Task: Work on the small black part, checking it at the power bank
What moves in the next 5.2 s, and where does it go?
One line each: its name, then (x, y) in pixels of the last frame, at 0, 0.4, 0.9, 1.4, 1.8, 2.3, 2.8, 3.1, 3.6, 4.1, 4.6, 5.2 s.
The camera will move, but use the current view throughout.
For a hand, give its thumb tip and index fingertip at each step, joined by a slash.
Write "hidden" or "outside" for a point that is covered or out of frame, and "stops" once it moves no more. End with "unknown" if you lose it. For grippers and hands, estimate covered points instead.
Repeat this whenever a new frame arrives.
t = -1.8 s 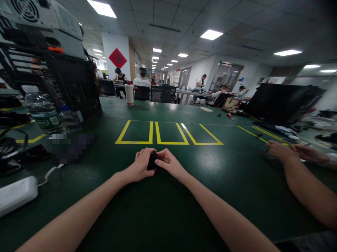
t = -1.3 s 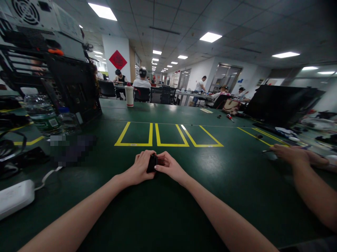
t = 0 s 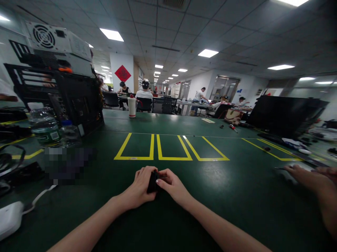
right hand: (158, 182)/(158, 176) (158, 184)/(159, 177) (157, 186)/(159, 177) (157, 187)/(157, 177) (158, 183)/(158, 175) (157, 186)/(155, 178) (155, 188)/(154, 178) (156, 184)/(155, 178) (155, 190)/(155, 178) (156, 190)/(154, 176) (157, 188)/(154, 176) (156, 187)/(154, 177)

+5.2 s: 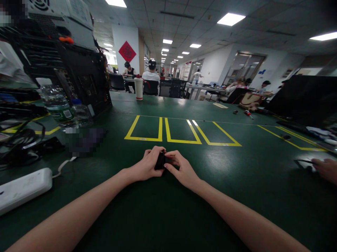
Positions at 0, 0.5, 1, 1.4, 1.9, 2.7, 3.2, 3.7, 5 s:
small black plastic part: (161, 161) (161, 161) (161, 161) (161, 161) (161, 161) (161, 161) (162, 159) (163, 158) outside
left hand: (162, 171)/(168, 153) (163, 171)/(168, 153) (162, 171)/(168, 152) (162, 171)/(168, 152) (162, 171)/(168, 152) (163, 171)/(168, 151) (164, 169)/(167, 150) (167, 167)/(166, 149) outside/(19, 202)
right hand: (166, 165)/(164, 156) (166, 167)/(164, 158) (166, 168)/(164, 157) (168, 166)/(164, 154) (168, 167)/(165, 158) (170, 168)/(165, 159) (171, 163)/(171, 151) (171, 169)/(174, 157) outside/(8, 223)

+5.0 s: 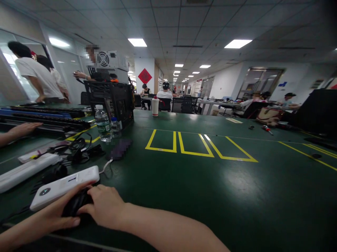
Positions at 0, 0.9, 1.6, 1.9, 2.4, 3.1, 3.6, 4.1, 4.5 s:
small black plastic part: (77, 203) (181, 164) (181, 171) (181, 170) (179, 167) stops
left hand: (80, 212)/(90, 183) (186, 174)/(186, 156) (184, 179)/(185, 157) (182, 178)/(186, 157) (181, 178)/(184, 159) stops
right hand: (72, 210)/(84, 195) (184, 162)/(181, 159) (183, 169)/(181, 163) stops

